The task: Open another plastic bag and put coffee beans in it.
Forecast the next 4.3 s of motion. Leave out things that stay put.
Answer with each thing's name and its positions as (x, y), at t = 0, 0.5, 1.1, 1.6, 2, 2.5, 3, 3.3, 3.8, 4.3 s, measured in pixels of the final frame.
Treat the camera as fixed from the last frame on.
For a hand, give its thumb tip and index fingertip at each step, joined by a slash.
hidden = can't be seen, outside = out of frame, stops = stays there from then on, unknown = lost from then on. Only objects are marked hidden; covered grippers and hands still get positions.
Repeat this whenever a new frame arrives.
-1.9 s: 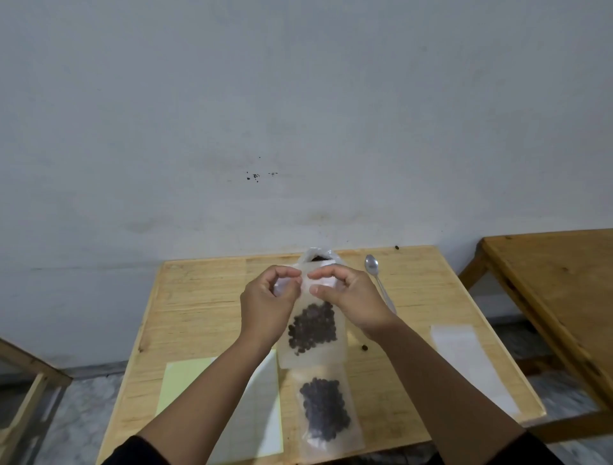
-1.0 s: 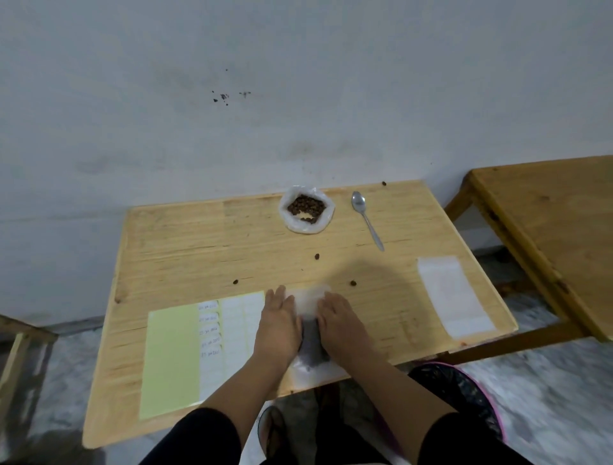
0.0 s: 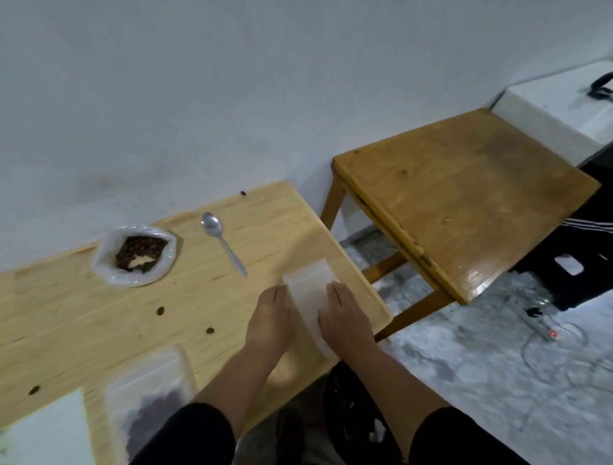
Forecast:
translucent zip bag: (313, 302) (316, 302) (294, 278) (125, 256) (63, 284) (74, 269) (96, 256) (113, 252) (98, 245) (82, 266)
left hand: (289, 308)/(297, 302) (294, 284)/(294, 269) (261, 246)/(266, 234) (126, 236)/(93, 210) (71, 273)/(45, 243) (70, 244)/(68, 233) (90, 236)/(82, 221) (103, 238)/(102, 227) (70, 241)/(76, 229) (134, 304)/(67, 207)
right hand: (322, 306)/(331, 291) (322, 309)/(329, 300) (303, 247)/(305, 226) (134, 235)/(136, 238) (70, 266)/(57, 261) (82, 254)/(74, 261) (102, 245)/(93, 238) (117, 241)/(120, 241) (120, 234)/(117, 232) (105, 253)/(96, 249)

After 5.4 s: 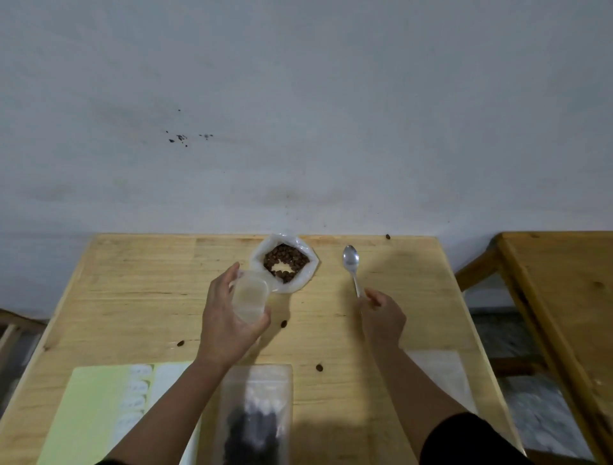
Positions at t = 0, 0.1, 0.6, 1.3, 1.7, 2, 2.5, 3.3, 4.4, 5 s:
translucent zip bag: (249, 301) (251, 298) (244, 294) (234, 293) (240, 288) (244, 290) (250, 281) (255, 278) stops
metal spoon: (354, 275) (354, 275) (350, 271) (284, 277) (307, 268) (300, 267) (306, 259) (292, 273) (308, 259) (303, 257)
left hand: (270, 309)/(239, 261) (272, 306)/(239, 259) (266, 300)/(232, 257) (258, 301)/(228, 255) (261, 300)/(233, 253) (268, 293)/(239, 249) (274, 290)/(240, 244) (278, 285)/(243, 243) stops
right hand: (361, 299)/(363, 291) (356, 292)/(357, 290) (356, 292)/(356, 288) (284, 285)/(285, 282) (320, 272)/(311, 269) (310, 268)/(302, 265) (328, 256)/(314, 256) (310, 273)/(298, 273) (324, 264)/(316, 260) (324, 260)/(314, 258)

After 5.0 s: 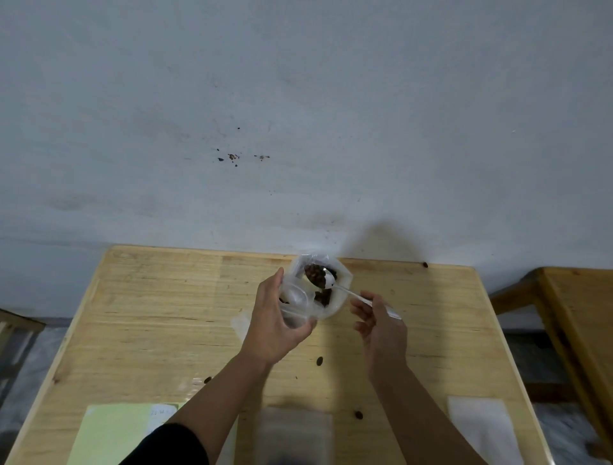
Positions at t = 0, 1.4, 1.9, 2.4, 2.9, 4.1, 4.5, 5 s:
translucent zip bag: (293, 307) (299, 328) (345, 353) (329, 391) (314, 464) outside outside outside
metal spoon: (349, 291) (392, 312) stops
left hand: (318, 318)/(280, 265) (326, 342)/(286, 284) (374, 369)/(327, 294) (314, 337)/(306, 296) (277, 360)/(289, 360) (288, 394)/(292, 395) (275, 451)/(279, 425) (282, 450)/(286, 408)
right hand: (371, 296)/(359, 292) (402, 339)/(403, 339) (358, 326)/(356, 315) (333, 328)/(331, 337) (354, 357)/(344, 363) (305, 421)/(304, 412) (303, 453)/(300, 446) (307, 452)/(323, 411)

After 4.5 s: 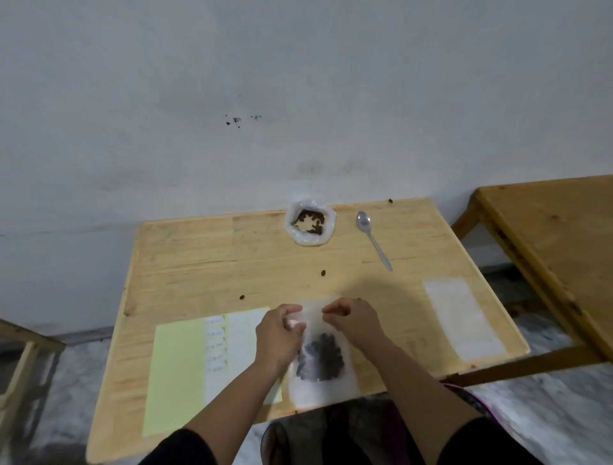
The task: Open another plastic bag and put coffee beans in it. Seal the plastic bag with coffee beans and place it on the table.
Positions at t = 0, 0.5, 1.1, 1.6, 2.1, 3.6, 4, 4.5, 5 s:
translucent zip bag: (463, 317) (463, 317) (463, 317) (435, 313) (434, 315) (319, 235) (306, 228) (319, 225) (323, 218)
left hand: (303, 319)/(302, 305) (307, 319)/(305, 297) (387, 304)/(391, 283) (429, 298)/(425, 277) (433, 291)/(433, 285) (315, 232)/(310, 211) (308, 211)/(304, 206) (318, 212)/(318, 202) (329, 209)/(324, 199)
right hand: (322, 316)/(319, 313) (325, 320)/(331, 296) (424, 296)/(441, 272) (462, 320)/(464, 315) (460, 321)/(461, 315) (333, 224)/(327, 223) (309, 230)/(307, 217) (328, 219)/(325, 222) (340, 208)/(335, 207)

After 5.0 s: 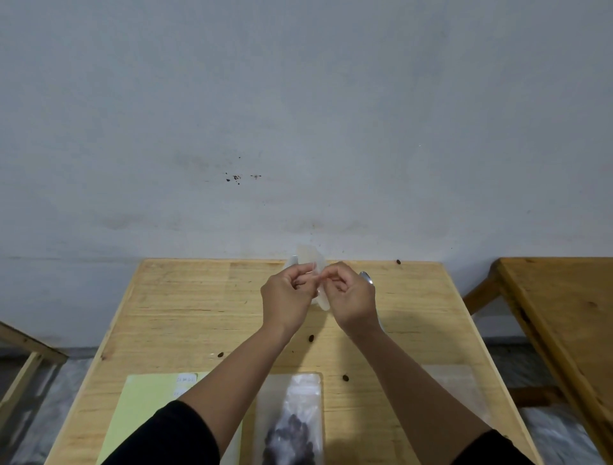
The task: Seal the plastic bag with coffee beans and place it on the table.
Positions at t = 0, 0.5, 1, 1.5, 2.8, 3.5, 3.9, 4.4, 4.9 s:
translucent zip bag: (314, 281) (311, 292) (300, 298) (289, 307) (281, 292) (275, 295) (282, 293) (285, 294) (284, 289)
metal spoon: (370, 288) (370, 288) (370, 288) (370, 288) (364, 296) (330, 284) (331, 279) (326, 285) (316, 269)
left hand: (315, 277)/(313, 265) (304, 284)/(308, 274) (305, 297)/(298, 272) (306, 332)/(291, 261) (297, 306)/(258, 262) (298, 306)/(264, 268) (301, 304)/(270, 271) (300, 305)/(271, 272) (302, 300)/(272, 266)
right hand: (327, 279)/(320, 278) (319, 286)/(313, 285) (312, 292)/(306, 285) (305, 300)/(296, 293) (370, 311)/(370, 313) (337, 277)/(330, 284) (347, 269)/(335, 273) (344, 282)/(332, 282) (339, 260)/(323, 262)

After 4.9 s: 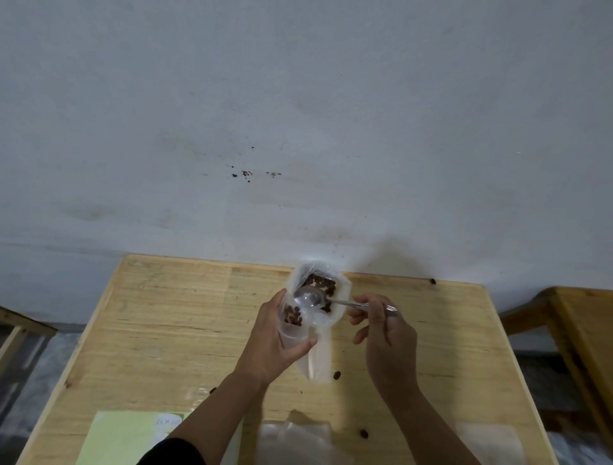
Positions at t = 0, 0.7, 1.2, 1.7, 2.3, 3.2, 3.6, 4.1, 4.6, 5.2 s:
translucent zip bag: (300, 331) (298, 331) (301, 327) (299, 329) (298, 325) (290, 332) (308, 342) (343, 356) (362, 398) (340, 457)
metal spoon: (342, 302) (339, 309) (339, 299) (348, 309) (350, 300) (383, 345) (407, 350) (427, 403) stops
left hand: (319, 337)/(284, 285) (319, 331)/(286, 281) (321, 331)/(290, 280) (320, 329)/(287, 279) (319, 329)/(288, 277) (313, 345)/(282, 279) (333, 360)/(298, 291) (368, 379)/(332, 303) (345, 363)/(334, 326) (302, 375)/(314, 374)
right hand: (376, 299)/(354, 299) (364, 315)/(349, 309) (379, 300)/(358, 298) (373, 317)/(355, 311) (385, 308)/(366, 304) (388, 372)/(391, 359) (414, 374)/(413, 368) (396, 344)/(390, 337) (378, 345)/(368, 340) (370, 374)/(367, 371)

